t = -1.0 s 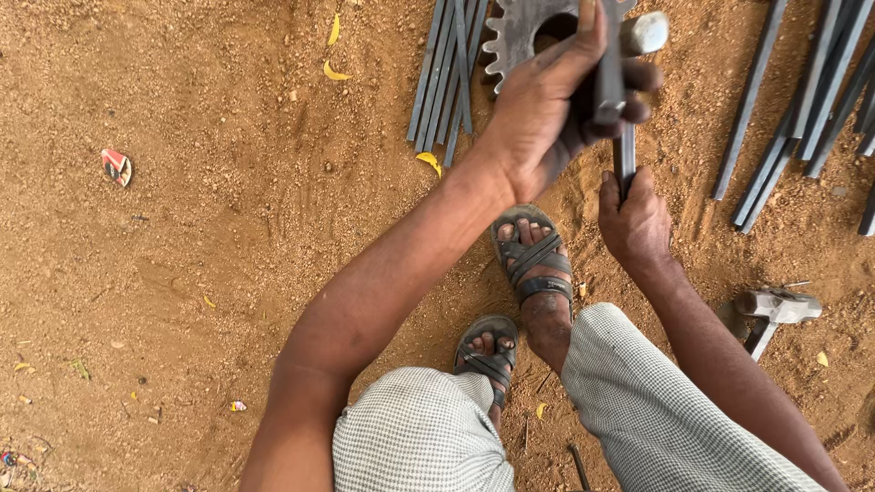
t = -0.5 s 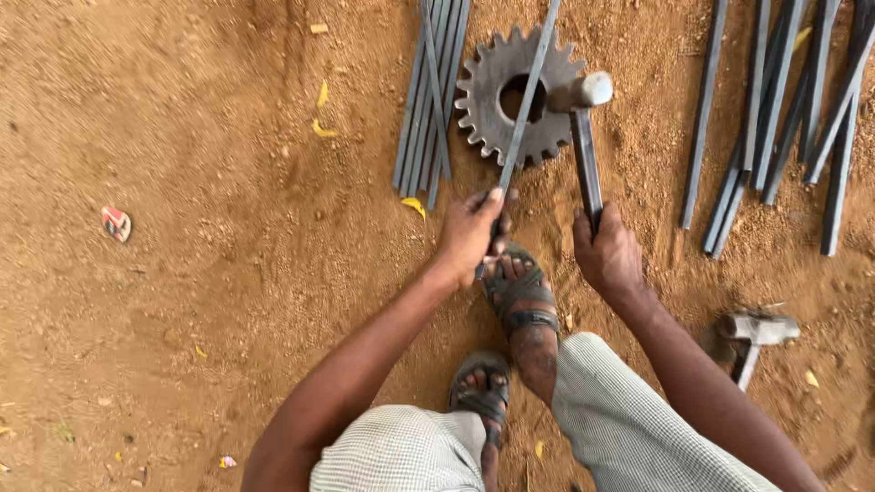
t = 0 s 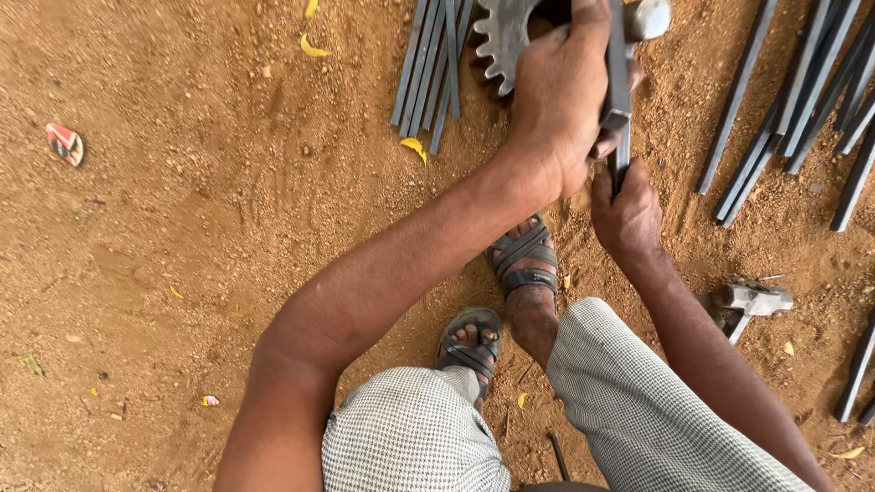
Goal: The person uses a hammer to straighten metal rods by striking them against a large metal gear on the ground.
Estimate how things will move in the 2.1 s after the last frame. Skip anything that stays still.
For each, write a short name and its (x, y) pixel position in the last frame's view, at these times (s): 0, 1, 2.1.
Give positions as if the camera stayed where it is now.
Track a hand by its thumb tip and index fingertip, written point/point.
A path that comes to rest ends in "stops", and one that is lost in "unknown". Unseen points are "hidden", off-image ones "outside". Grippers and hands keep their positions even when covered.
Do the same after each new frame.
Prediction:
hammer with long dark handle: (623, 139) (619, 70) (613, 96)
square metal rod: (617, 60) (534, 79) (577, 36)
left hand: outside/(626, 53) (484, 217)/(483, 233) (566, 68)/(583, 85)

